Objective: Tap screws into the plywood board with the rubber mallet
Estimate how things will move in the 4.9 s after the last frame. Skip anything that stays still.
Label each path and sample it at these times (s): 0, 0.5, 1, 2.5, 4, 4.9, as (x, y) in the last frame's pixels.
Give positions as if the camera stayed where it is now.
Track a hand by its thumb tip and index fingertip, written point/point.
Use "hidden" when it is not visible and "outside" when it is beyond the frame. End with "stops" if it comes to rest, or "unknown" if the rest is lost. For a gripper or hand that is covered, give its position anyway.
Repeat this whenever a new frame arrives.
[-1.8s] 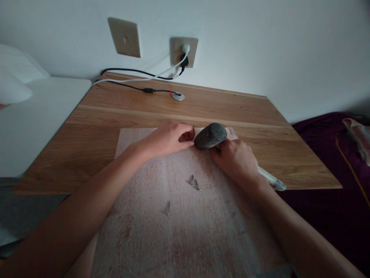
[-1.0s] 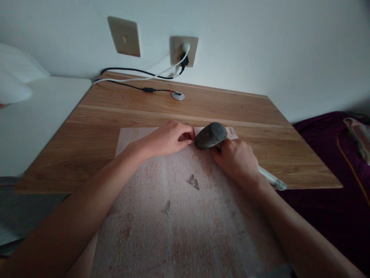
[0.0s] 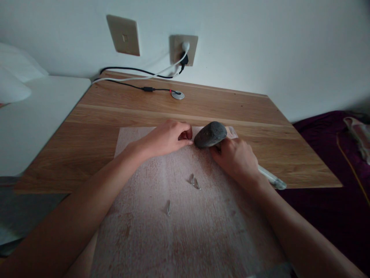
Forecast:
rubber mallet: (210, 134) (210, 135) (210, 135) (213, 128) (205, 131) (212, 126)
right hand: (214, 144)/(217, 145) (214, 145)/(216, 145) (214, 144)/(217, 145) (214, 140)/(227, 146) (208, 142)/(216, 150) (211, 140)/(221, 148)

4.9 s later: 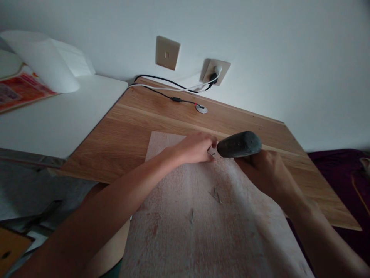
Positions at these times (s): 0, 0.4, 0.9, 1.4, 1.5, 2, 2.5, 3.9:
rubber mallet: (239, 144) (251, 154) (253, 165) (252, 164) stops
small silver screw: (214, 192) (214, 192) (214, 192) (214, 192) (214, 193) (210, 194) (207, 195) (224, 153)
left hand: (212, 159)/(213, 152) (213, 161)/(214, 150) (213, 158)/(212, 155) (218, 169)/(219, 171) (221, 186)/(216, 189) (225, 197)/(220, 199) (208, 197)/(210, 207) (223, 152)/(227, 155)
right hand: (237, 157)/(246, 166) (252, 167)/(260, 177) (248, 174)/(249, 183) (249, 173)/(246, 182) (249, 173)/(246, 180) stops

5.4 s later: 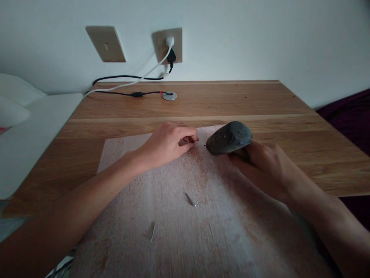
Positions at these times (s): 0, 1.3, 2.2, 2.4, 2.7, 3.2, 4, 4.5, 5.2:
rubber mallet: (229, 138) (219, 128) (220, 127) (211, 133) (211, 132) (219, 126) (219, 126) (215, 126) (214, 126)
left hand: (191, 143)/(193, 146) (193, 140)/(200, 114) (190, 145)/(201, 130) (189, 145)/(202, 129) (189, 144)/(202, 130) (190, 144)/(202, 132) (190, 143)/(202, 128) stops
right hand: (231, 154)/(235, 160) (223, 143)/(232, 151) (223, 144)/(233, 150) (217, 147)/(226, 153) (216, 148)/(225, 155) (223, 142)/(232, 150) (222, 142)/(234, 151) (219, 142)/(234, 151) (219, 143)/(231, 150)

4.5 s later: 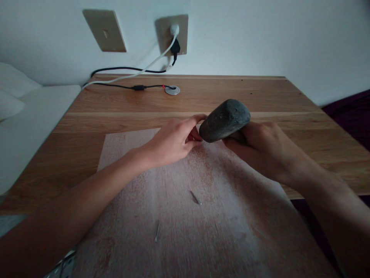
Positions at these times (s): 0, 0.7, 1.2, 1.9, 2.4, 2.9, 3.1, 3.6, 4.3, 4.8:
rubber mallet: (224, 121) (223, 121) (219, 129) (226, 124) (223, 124) (219, 131) (254, 143) (263, 163) stops
small silver screw: (197, 198) (197, 198) (197, 198) (197, 198) (197, 198) (197, 198) (197, 198) (202, 168) (208, 135) (210, 136)
left hand: (197, 140)/(214, 123) (195, 140)/(211, 123) (193, 140)/(207, 117) stops
right hand: (228, 138)/(244, 148) (227, 139)/(241, 147) (226, 143)/(235, 148) (228, 142)/(241, 149) (225, 141)/(237, 150) (227, 146)/(229, 154) (253, 158)/(269, 176) (260, 178)/(260, 188) (265, 176)/(269, 187) (264, 175)/(270, 187)

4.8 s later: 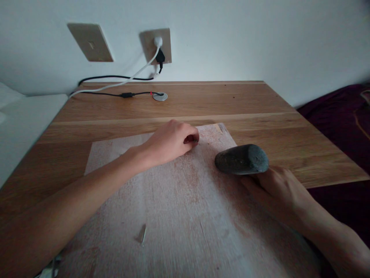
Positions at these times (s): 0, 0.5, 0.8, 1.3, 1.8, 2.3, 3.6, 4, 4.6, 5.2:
rubber mallet: (242, 160) (242, 160) (242, 160) (238, 158) (228, 139) (215, 132) (220, 132) (215, 134) (216, 133) (216, 129)
right hand: (244, 173)/(250, 184) (243, 173)/(250, 184) (243, 173)/(251, 184) (241, 171)/(250, 184) (236, 155)/(245, 160) (228, 147)/(235, 150) (227, 150)/(237, 156) (228, 151)/(237, 155) (228, 149)/(238, 154) (224, 148)/(235, 153)

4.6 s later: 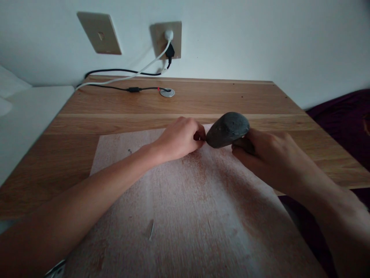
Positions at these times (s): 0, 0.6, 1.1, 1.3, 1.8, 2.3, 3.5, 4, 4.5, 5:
rubber mallet: (228, 130) (228, 127) (226, 131) (240, 143) (237, 157) (236, 158) (235, 170) (235, 170) (236, 170) (250, 144)
small silver screw: (151, 229) (151, 229) (151, 229) (151, 229) (170, 219) (207, 127) (226, 136) (226, 135) (224, 137) (221, 139)
left hand: (199, 141)/(207, 144) (196, 140)/(201, 139) unknown
right hand: (239, 147)/(251, 153) (236, 146)/(247, 152) (235, 148)/(247, 156) (241, 159)/(255, 171) (241, 170)/(245, 180) (239, 170)/(242, 177) (243, 177)/(244, 186) (241, 178)/(243, 184) (241, 178)/(241, 182) (253, 160)/(269, 174)

